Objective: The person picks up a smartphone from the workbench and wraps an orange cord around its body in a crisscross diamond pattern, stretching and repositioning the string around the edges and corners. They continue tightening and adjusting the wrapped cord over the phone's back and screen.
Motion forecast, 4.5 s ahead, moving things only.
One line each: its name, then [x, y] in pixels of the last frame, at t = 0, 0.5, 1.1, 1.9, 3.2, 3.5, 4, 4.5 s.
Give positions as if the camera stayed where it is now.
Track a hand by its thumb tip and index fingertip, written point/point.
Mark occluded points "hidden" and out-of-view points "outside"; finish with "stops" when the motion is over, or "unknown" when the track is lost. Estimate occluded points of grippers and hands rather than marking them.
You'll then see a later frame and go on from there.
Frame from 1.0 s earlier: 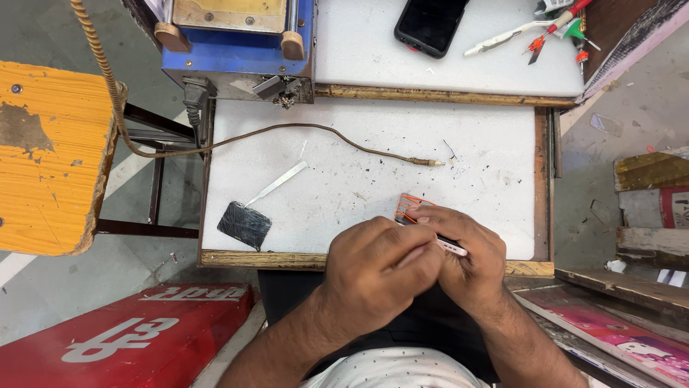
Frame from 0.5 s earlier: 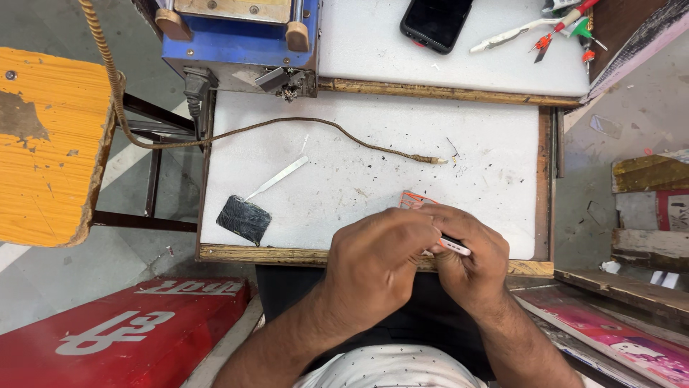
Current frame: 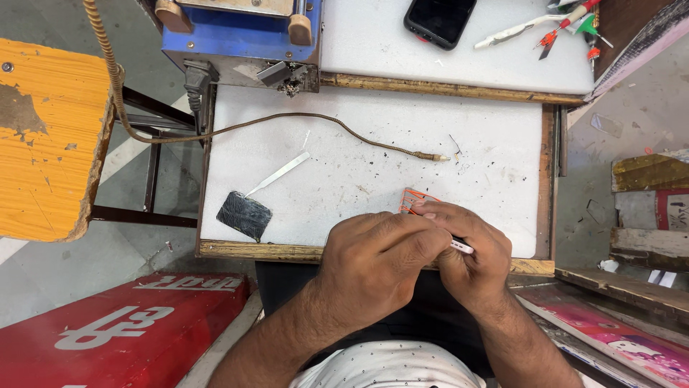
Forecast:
orange elastic cord: [413, 203] [416, 207] [415, 199] [412, 202] [419, 211] [421, 212] stops
left hand: [433, 241]/[440, 234] [450, 251]/[450, 247] [431, 237]/[436, 231] [437, 243]/[437, 248] [443, 256]/[449, 260] [438, 252]/[441, 246] [441, 259]/[443, 259] [438, 255]/[433, 249]
right hand: [427, 236]/[431, 216] [425, 234]/[435, 217] [428, 240]/[432, 223] [423, 233]/[431, 219] [431, 238]/[435, 227] [439, 238]/[440, 226] [440, 239]/[440, 229] [444, 239]/[442, 232]

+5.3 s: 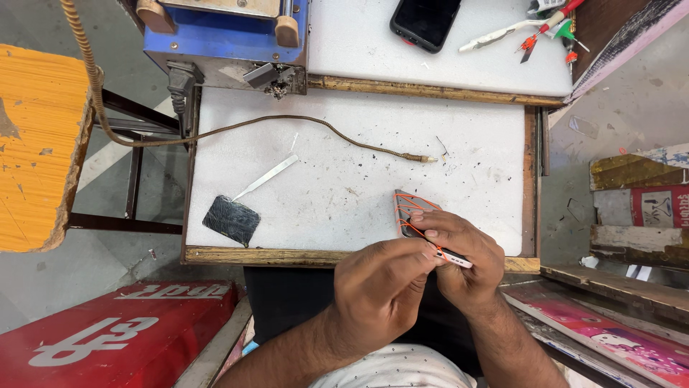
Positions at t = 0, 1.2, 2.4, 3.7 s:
left hand: [434, 265]/[430, 257] [426, 261]/[424, 253] [429, 246]/[430, 239] [439, 248]/[436, 237]
right hand: [430, 239]/[429, 232] [423, 246]/[425, 233] [430, 244]/[433, 226] [445, 242]/[445, 223]

